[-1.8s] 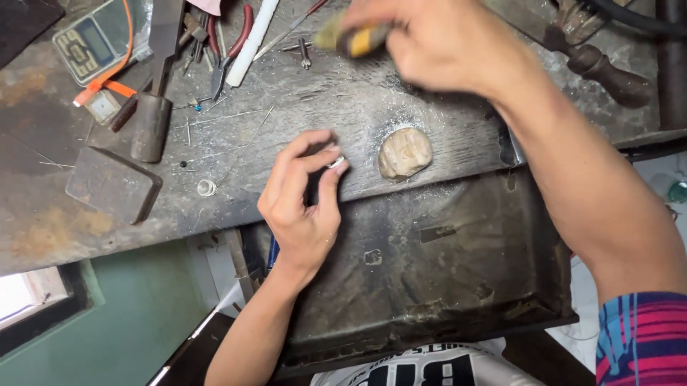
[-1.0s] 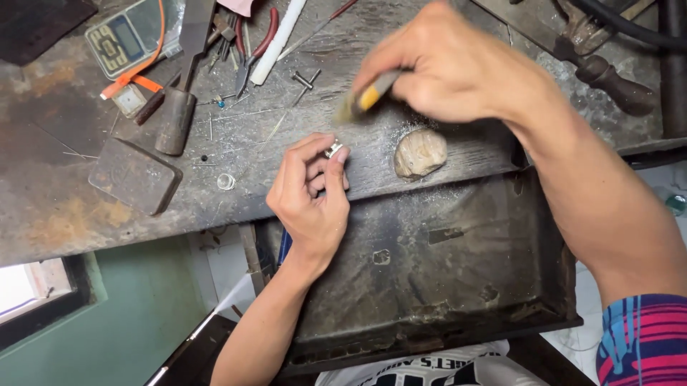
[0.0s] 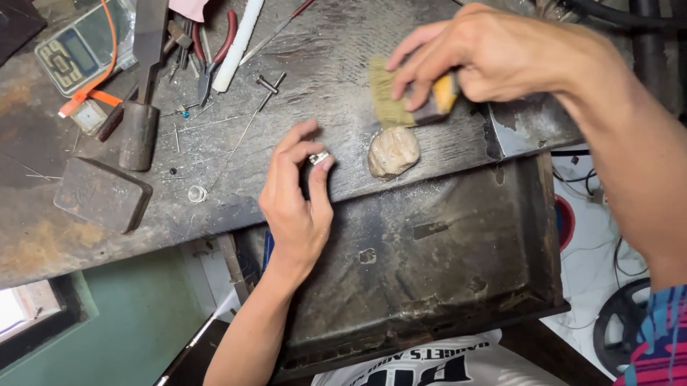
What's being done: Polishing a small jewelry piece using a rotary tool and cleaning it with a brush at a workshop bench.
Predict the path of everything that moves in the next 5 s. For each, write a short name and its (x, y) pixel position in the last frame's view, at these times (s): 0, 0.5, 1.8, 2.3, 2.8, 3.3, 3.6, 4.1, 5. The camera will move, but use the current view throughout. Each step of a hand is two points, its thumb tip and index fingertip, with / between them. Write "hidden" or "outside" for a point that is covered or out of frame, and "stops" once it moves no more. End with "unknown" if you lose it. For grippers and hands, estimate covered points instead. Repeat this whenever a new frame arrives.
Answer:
yellow-handled bristle brush: (413, 93) (458, 173) (462, 134) (448, 190) (475, 159) (435, 192) (439, 137) (328, 132) (275, 136)
silver ring: (319, 158) (366, 180) hidden (400, 217) (392, 209) (392, 213) (387, 213) hidden hidden
left hand: (322, 156)/(322, 152) (368, 181)/(370, 175) (399, 218)/(407, 213) (407, 221)/(407, 210) (392, 218)/(385, 190) (397, 222)/(382, 189) (389, 221)/(369, 185) (369, 251)/(386, 232) (355, 243)/(382, 221)
right hand: (474, 75)/(415, 106) (507, 168)/(455, 166) (508, 138)/(464, 134) (492, 188)/(459, 183) (498, 184)/(466, 169) (462, 209)/(427, 198) (472, 143)/(462, 132) (346, 154)/(302, 119) (349, 148)/(285, 129)

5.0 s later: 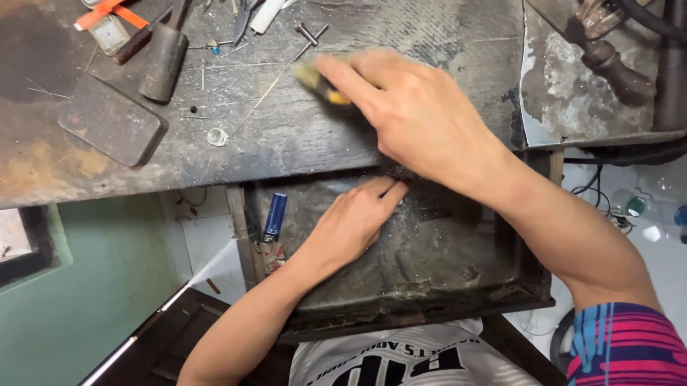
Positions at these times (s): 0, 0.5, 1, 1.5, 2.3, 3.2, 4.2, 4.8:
yellow-handled bristle brush: (320, 83) (370, 67) (352, 159) (327, 118) (384, 172) (454, 204) (438, 189) (483, 195)
left hand: (367, 214)/(398, 196) (368, 214)/(399, 194) (378, 212)/(381, 212) (380, 213)/(390, 207) (399, 209)/(406, 207) (387, 225)/(411, 211) (400, 209)/(399, 203) (406, 196)/(407, 181)
right hand: (390, 109)/(333, 76) (411, 86)/(361, 58) (410, 174)/(375, 151) (379, 119)/(322, 121) (428, 180)/(384, 166) (461, 213)/(480, 170) (463, 198)/(470, 187) (481, 204)/(495, 191)

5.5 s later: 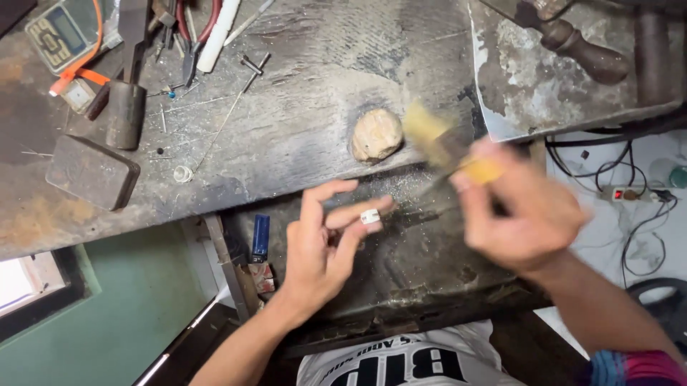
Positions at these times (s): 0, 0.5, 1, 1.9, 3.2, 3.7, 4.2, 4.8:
yellow-handled bristle brush: (451, 150) (406, 30) stops
silver ring: (370, 218) (325, 126) stops
silver rotary tool handpiece: hidden hidden outside (382, 143) (396, 154) (369, 155) (358, 146) (432, 131)
T-shaped metal chuck key: (253, 68) (253, 68) (253, 68) hidden (365, 175) (353, 164) hidden hidden
left hand: (364, 211)/(357, 185) (353, 163)/(351, 163) (347, 161)/(323, 121) (335, 161)/(328, 152) (357, 180)/(347, 174) (344, 165)/(347, 165) (335, 163)/(334, 166) (270, 137)/(280, 139)

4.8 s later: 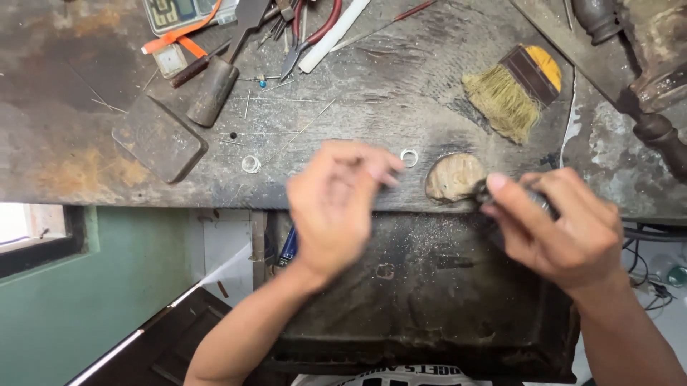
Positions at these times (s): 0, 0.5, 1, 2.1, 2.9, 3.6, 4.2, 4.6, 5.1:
silver rotary tool handpiece: (526, 195) (533, 179) (538, 186) (534, 197) (506, 193) stops
thin metal rotary bit: (279, 85) hidden hidden (480, 186) (458, 186) (459, 186) (458, 188) stops
left hand: (379, 162)/(387, 166) (259, 91)/(280, 62) (299, 114)/(315, 91) (475, 188)/(473, 181) (475, 205)/(462, 178) (470, 202)/(475, 174) (470, 205)/(476, 184) stops
right hand: (489, 199)/(493, 179) (503, 174)/(504, 158) (501, 181)/(506, 161) (499, 208)/(515, 170) (528, 213)/(499, 180) (520, 214)/(507, 192) (511, 205)/(508, 202) (501, 208)/(503, 200) (507, 220)/(485, 192)

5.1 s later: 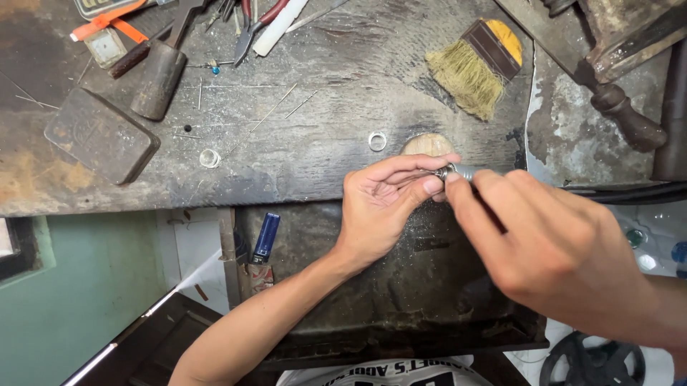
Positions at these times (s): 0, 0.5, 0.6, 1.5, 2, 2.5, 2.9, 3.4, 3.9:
silver rotary tool handpiece: (472, 174) (475, 173) (489, 179) (461, 175) (463, 184) (478, 182) stops
T-shaped metal chuck key: hidden hidden hidden (444, 201) (457, 192) (474, 186) (449, 205) (441, 207) (440, 209)
left hand: (439, 185)/(445, 166) (439, 185)/(441, 166) (439, 186)/(442, 165) (439, 184)/(439, 164) (436, 192)/(430, 190) (441, 190)/(447, 171) (440, 189)/(443, 179) (440, 190)/(435, 185) (439, 188)/(436, 186)
right hand: (477, 196)/(454, 170) (468, 210)/(448, 165) (458, 207)/(449, 179) (467, 196)/(457, 167) (460, 190)/(487, 208) (487, 199)/(490, 179) (468, 198)/(471, 188) (462, 198)/(465, 192) (461, 196)/(463, 187)

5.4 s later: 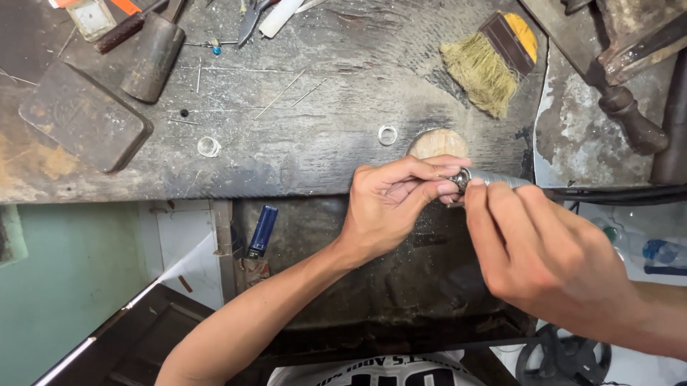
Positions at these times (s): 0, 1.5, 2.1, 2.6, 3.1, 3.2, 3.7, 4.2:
silver ring: (388, 135) (388, 135) (388, 135) (388, 135) (388, 135) (388, 135) (406, 129) (425, 122)
silver rotary tool handpiece: (494, 180) (486, 195) (572, 266) (672, 170) (591, 118) (583, 109) (550, 94) (551, 135)
T-shaped metal chuck key: (458, 202) (425, 78) stops
white wax candle stick: (282, 16) (282, 16) (282, 16) (282, 16) outside outside (468, 45) outside
thin metal rotary bit: hidden hidden hidden hidden (497, 98) (486, 93) (460, 81) (463, 134)
left hand: (452, 186)/(452, 183) (444, 191)/(444, 191) (479, 279)/(477, 273) (380, 92)/(345, 118) (294, 20)/(289, 10) (347, 48)/(349, 42) (420, 95)/(424, 90) (443, 118)/(451, 97)
right hand: (479, 190)/(483, 191) (523, 130)/(518, 132) (561, 282)/(585, 252) (674, 173)/outside (573, 117)/(582, 97) (556, 109)/(567, 83) (525, 94)/(530, 76) (532, 135)/(537, 119)

